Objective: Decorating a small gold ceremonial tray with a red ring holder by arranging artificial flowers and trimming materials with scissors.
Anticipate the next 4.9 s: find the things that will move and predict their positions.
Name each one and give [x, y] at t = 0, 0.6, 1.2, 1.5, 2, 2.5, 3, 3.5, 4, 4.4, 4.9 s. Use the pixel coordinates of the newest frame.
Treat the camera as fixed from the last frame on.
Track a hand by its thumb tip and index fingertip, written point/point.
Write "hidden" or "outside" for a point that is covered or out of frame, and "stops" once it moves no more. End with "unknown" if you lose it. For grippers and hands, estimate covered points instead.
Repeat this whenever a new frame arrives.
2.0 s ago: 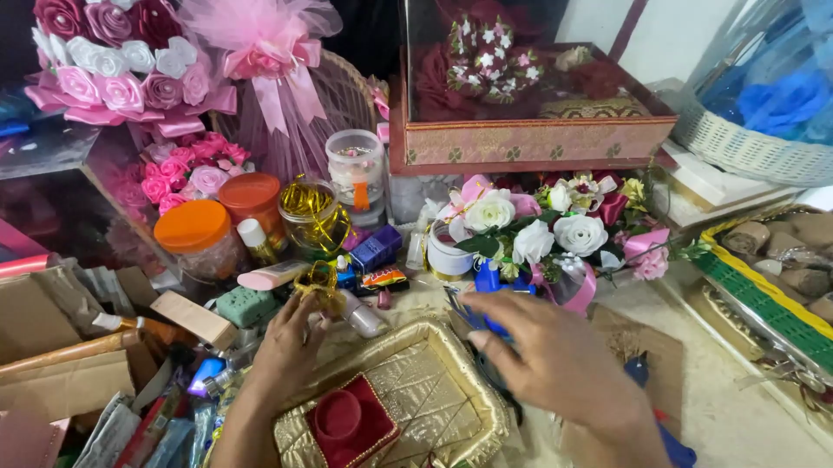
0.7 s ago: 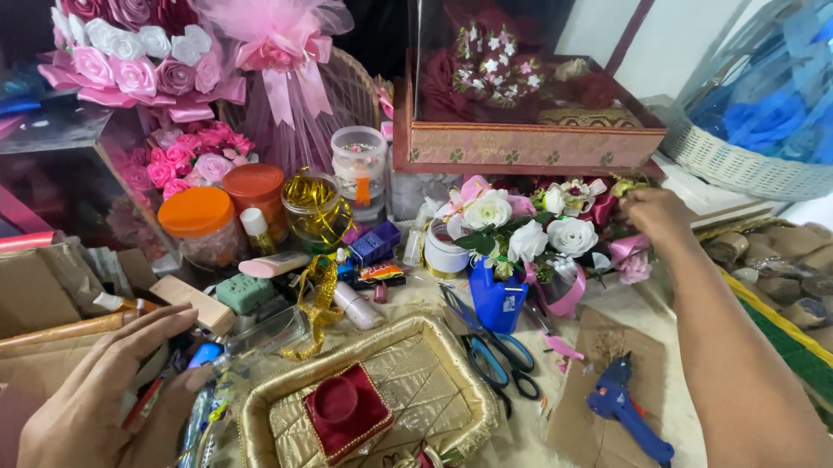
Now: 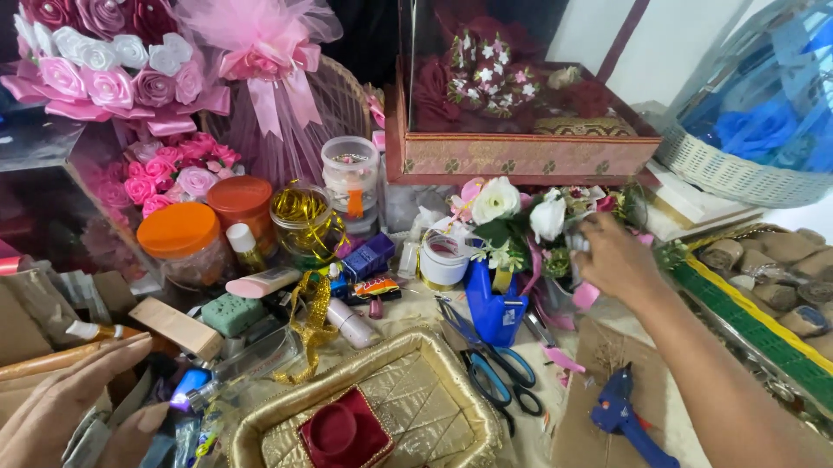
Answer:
bunch of white and pink artificial flowers: [515, 214] [519, 209] [503, 231] [504, 231] [556, 169] [559, 170] [556, 177] [558, 181] [555, 189] [548, 198] [528, 209]
left hand: [159, 399]/[147, 341] [158, 399]/[137, 341] [164, 395]/[145, 336] [151, 406]/[131, 339] [139, 407]/[119, 343] [136, 404]/[116, 342] [138, 403]/[116, 340] [138, 404]/[118, 343] [138, 403]/[115, 340] [151, 413]/[138, 352] [290, 397]/[285, 342]
right hand: [575, 255]/[579, 231] [593, 231]/[605, 211] [552, 301]/[543, 299] [511, 272]/[516, 272] [580, 202]/[574, 196] [567, 232]/[575, 203] [579, 262]/[565, 202] [583, 275]/[561, 211] [564, 272]/[543, 249] [538, 280]/[538, 255] [490, 346]/[482, 298]

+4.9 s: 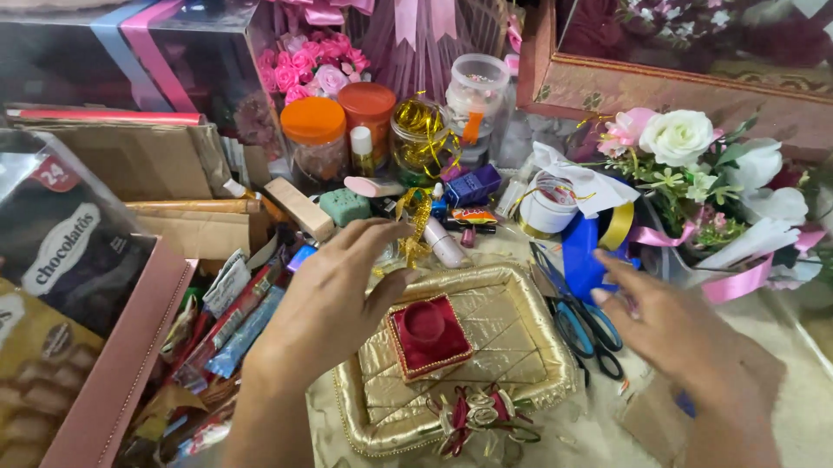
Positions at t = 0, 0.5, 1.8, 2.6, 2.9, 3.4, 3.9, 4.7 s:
left hand: [406, 274]/[409, 226] [394, 335]/[388, 300] [399, 341]/[394, 306] [402, 351]/[390, 301] [399, 351]/[388, 303] [400, 350]/[390, 302] stops
right hand: [593, 292]/[592, 247] [465, 306]/[452, 272] [453, 302]/[435, 283] [449, 305]/[433, 285] [442, 307]/[429, 284] [500, 240]/[484, 234] [493, 239]/[485, 242] [470, 243]/[479, 244]

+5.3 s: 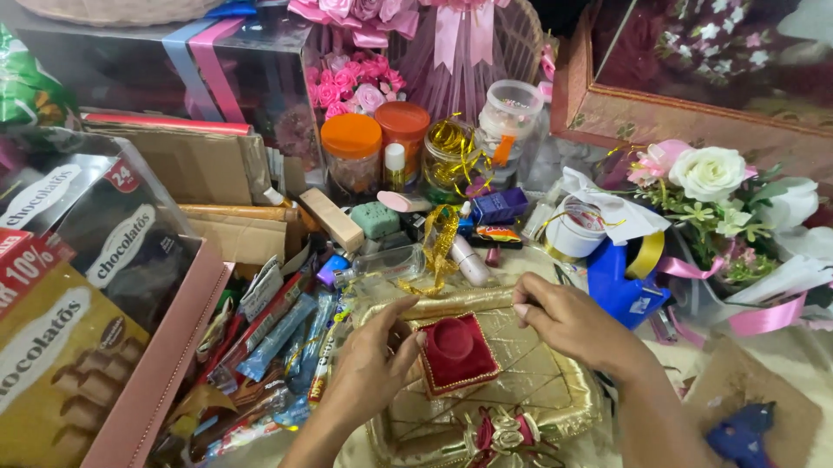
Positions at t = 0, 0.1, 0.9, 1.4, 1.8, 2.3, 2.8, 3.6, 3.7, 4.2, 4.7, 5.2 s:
gold quilted tray: [479, 380] [476, 380] [471, 377] [471, 381] [475, 390] [485, 416] stops
gold glitter ribbon: [439, 250] [439, 250] [439, 250] [439, 250] [439, 250] [439, 250] [446, 279] [474, 190] [463, 197] [439, 246] stops
left hand: [418, 336]/[412, 298] [427, 345]/[429, 312] [412, 332]/[412, 318] [399, 335]/[393, 305] [395, 339]/[393, 306] [402, 358]/[388, 322] [411, 355]/[388, 345] [408, 355]/[384, 345] [408, 355]/[385, 345] [408, 357]/[385, 343] [455, 434]/[436, 354] [453, 458]/[452, 373]
right hand: [523, 307]/[518, 312] [517, 307]/[519, 317] [529, 336]/[523, 340] [561, 348]/[579, 340] [581, 382]/[586, 360] [602, 440]/[610, 407] [488, 316]/[441, 274] [478, 174]/[480, 179] [485, 206]/[476, 197] [517, 312]/[517, 314] [532, 319]/[528, 312] [519, 336]/[517, 325]

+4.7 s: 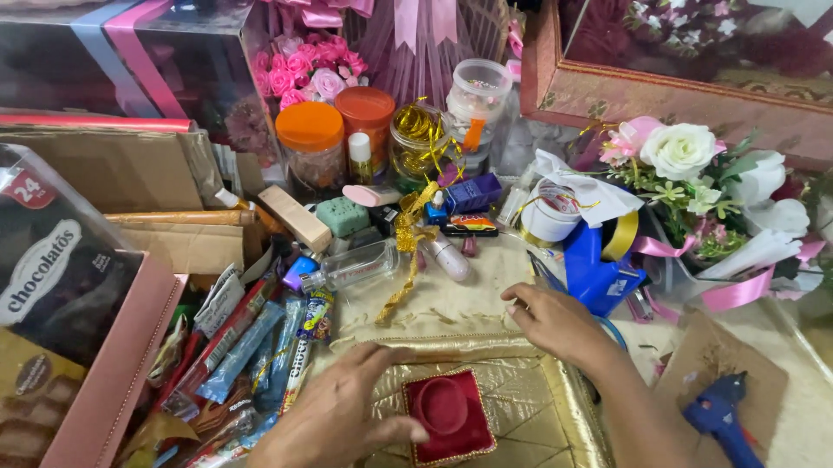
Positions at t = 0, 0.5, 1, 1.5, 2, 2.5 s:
gold glitter ribbon: [409, 241] [409, 241] [409, 241] [409, 241] [415, 229] [367, 210]
left hand: [432, 439]/[409, 354] [433, 461]/[429, 371] [448, 463]/[442, 370] [420, 351]/[415, 323] [431, 307]/[409, 272] [360, 250]/[310, 182]
right hand: [508, 308]/[504, 300] [496, 326]/[493, 314] [493, 331]/[489, 296] [493, 329]/[481, 320] [501, 322]/[483, 318] [496, 324]/[482, 312]

